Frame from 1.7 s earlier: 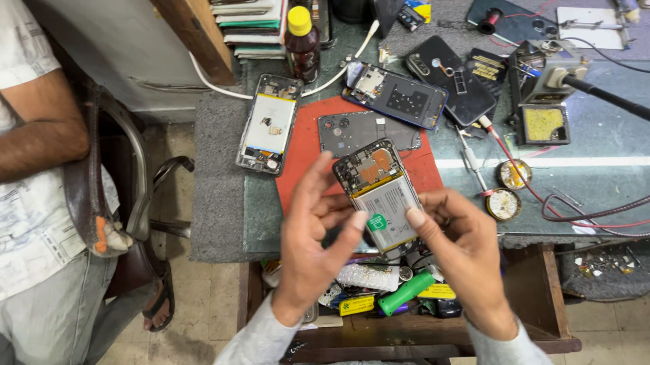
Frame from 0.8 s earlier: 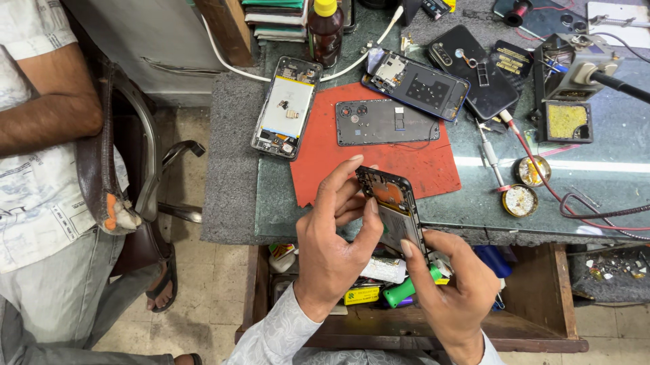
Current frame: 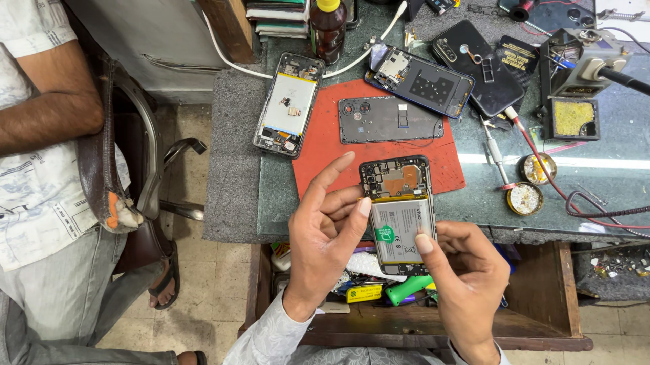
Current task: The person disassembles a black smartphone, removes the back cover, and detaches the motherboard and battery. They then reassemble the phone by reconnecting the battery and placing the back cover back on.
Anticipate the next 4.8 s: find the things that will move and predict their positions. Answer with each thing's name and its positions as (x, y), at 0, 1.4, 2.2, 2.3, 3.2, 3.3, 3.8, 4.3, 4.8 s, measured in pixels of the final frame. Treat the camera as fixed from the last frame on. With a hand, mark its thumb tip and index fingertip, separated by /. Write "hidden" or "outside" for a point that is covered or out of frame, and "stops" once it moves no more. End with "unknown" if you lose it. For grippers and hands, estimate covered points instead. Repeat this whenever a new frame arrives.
opened smartphone with exposed battery and green sticker: (399, 216) (390, 219) (395, 221) (394, 221) (398, 221) (400, 221) (404, 226) (404, 233) (400, 240)
left hand: (364, 205)/(347, 154) (379, 212)/(398, 193) (391, 227)/(400, 199) (391, 228)/(399, 198) (398, 231)/(400, 199) (399, 232)/(399, 196) (403, 233)/(402, 207) (405, 230)/(407, 214) (414, 235)/(409, 215)
right hand: (424, 241)/(429, 232) (418, 210)/(421, 197) (422, 218)/(431, 201) (422, 217)/(430, 204) (422, 218)/(428, 206) (423, 218)/(429, 206) (433, 217)/(434, 210) (431, 227)/(433, 217) (432, 236)/(430, 226)

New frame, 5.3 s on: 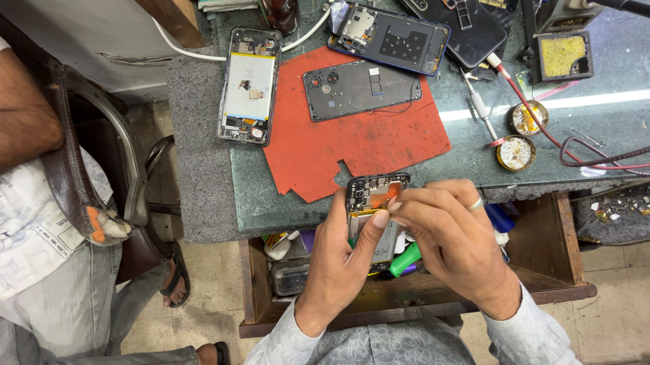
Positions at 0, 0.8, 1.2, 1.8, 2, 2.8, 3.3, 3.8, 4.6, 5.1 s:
opened smartphone with exposed battery and green sticker: (375, 223) (373, 228) (367, 227) (356, 216) (358, 217) (358, 224) (363, 226) (354, 227) (345, 221) (348, 227)
left hand: (384, 213)/(376, 195) (381, 225)/(371, 191) (374, 228)/(365, 190) (361, 231)/(347, 168) (360, 232)/(345, 170) (358, 234)/(348, 179) (363, 237)/(355, 176) (352, 234)/(345, 179) (345, 216)/(343, 185) (351, 218)/(359, 196)
right hand: (400, 218)/(403, 206) (413, 222)/(397, 214) (404, 225)/(378, 209) (363, 218)/(365, 198) (368, 213)/(365, 197) (355, 224)/(358, 208) (362, 217)/(362, 212) (359, 226)/(358, 210) (371, 235)/(374, 229) (425, 188)/(433, 189)

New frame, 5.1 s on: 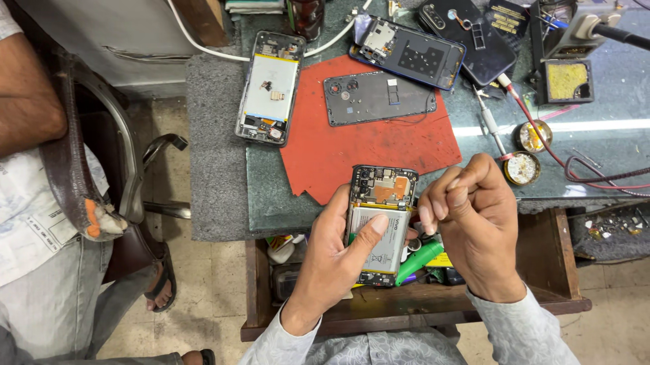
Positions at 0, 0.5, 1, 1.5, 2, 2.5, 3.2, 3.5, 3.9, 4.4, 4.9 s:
opened smartphone with exposed battery and green sticker: (379, 226) (395, 237) (276, 214) (360, 216) (394, 216) (393, 216) (375, 193) (382, 169) (376, 183) (387, 159) (373, 152)
left hand: (384, 217)/(389, 197) (400, 229)/(402, 206) (272, 203)/(274, 178) (355, 201)/(365, 186) (400, 209)/(389, 201) (403, 216)/(391, 203) (377, 196)/(347, 145) (386, 176)/(347, 128) (350, 184)/(333, 145) (347, 167)/(335, 130) (341, 149)/(340, 135)
right hand: (456, 192)/(462, 193) (457, 222)/(470, 222) (568, 264)/(554, 259) (550, 300)/(533, 287) (416, 212)/(440, 183) (429, 206)/(442, 189) (458, 196)/(463, 183) (393, 230)/(417, 156) (387, 233)/(414, 172) (388, 206)/(421, 158) (372, 198)/(406, 149)

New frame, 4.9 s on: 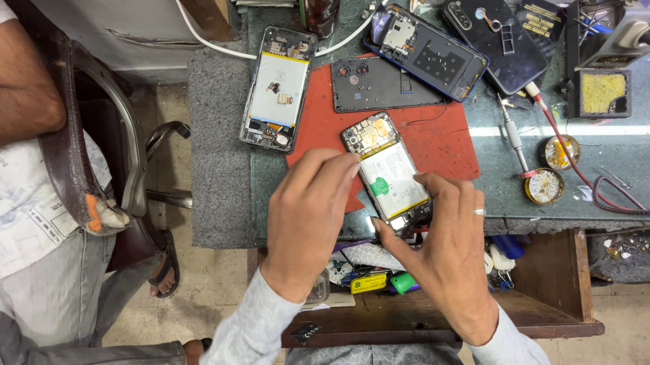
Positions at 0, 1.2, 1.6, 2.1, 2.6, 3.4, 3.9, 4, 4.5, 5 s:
opened smartphone with exposed battery and green sticker: (388, 173) (394, 175) (394, 176) (396, 180) (395, 182) (403, 186) (407, 191) (409, 193) (405, 190) (397, 193)
left hand: (353, 173)/(353, 158) (370, 150)/(376, 138) (366, 159)/(377, 147) (369, 163)/(377, 152) (370, 155)/(375, 148) (376, 168)/(383, 157) (373, 171)/(386, 157) (372, 168)/(385, 154) (374, 166)/(382, 160) (368, 165)/(370, 158)
right hand: (383, 222)/(425, 175) (388, 238)/(421, 184) (389, 240)/(420, 187) (390, 244)/(412, 191) (392, 246)/(416, 194) (396, 250)/(416, 196) (397, 257)/(414, 194) (398, 259)/(416, 196) (455, 178)/(455, 165) (414, 164)/(409, 147)

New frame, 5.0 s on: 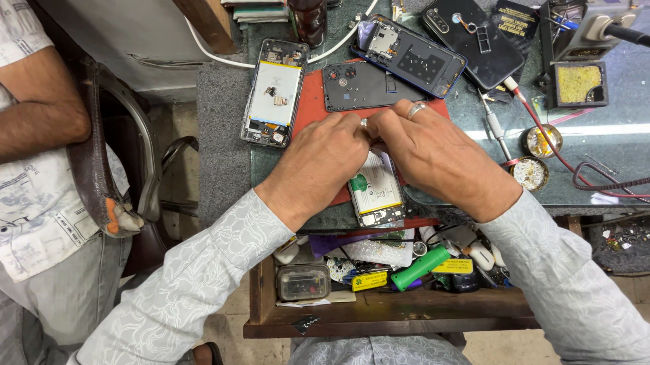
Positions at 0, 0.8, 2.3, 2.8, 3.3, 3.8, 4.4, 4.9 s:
opened smartphone with exposed battery and green sticker: (374, 172) (367, 174) (363, 175) (363, 173) (361, 173) (354, 174) (346, 176) (347, 175)
left hand: (349, 150)/(351, 144) (343, 153)/(347, 145) (339, 153)/(335, 145) (339, 148)/(338, 125) (347, 150)/(343, 124) (339, 182)/(331, 124) (332, 184)/(322, 132) (345, 188)/(325, 129)
right hand: (386, 144)/(379, 128) (379, 158)/(374, 145) (373, 150)/(377, 142) (374, 143)/(374, 135) (369, 145)/(365, 130) (355, 159)/(351, 149) (343, 161)/(346, 144) (387, 153)/(360, 145)

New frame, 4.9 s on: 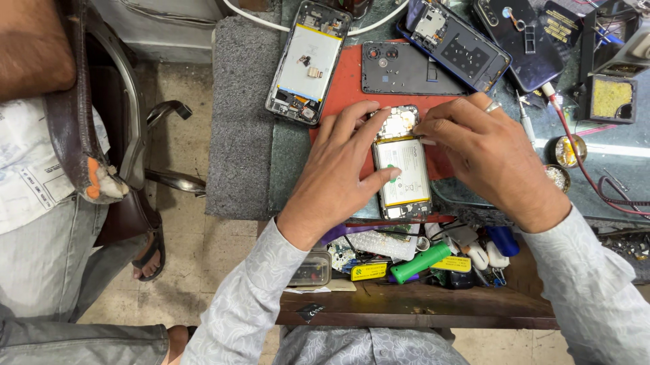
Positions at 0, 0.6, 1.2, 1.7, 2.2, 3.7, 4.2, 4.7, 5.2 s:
opened smartphone with exposed battery and green sticker: (400, 163) (407, 160) (413, 162) (412, 166) (414, 167) (415, 168) (420, 169) (400, 159) (381, 153)
left hand: (395, 176)/(384, 110) (395, 139)/(395, 123) (384, 137)/(389, 131) (386, 135)/(389, 130) (396, 128)/(394, 130) (399, 231)/(380, 201) (415, 218)/(404, 223) (399, 176)/(390, 154) (381, 165)/(378, 140)
right hand: (446, 144)/(421, 132) (436, 135)/(432, 122) (438, 137)/(432, 125) (431, 151)/(432, 135) (429, 142)/(423, 126) (445, 215)/(468, 192) (442, 221)/(451, 218) (438, 203)/(438, 197) unknown

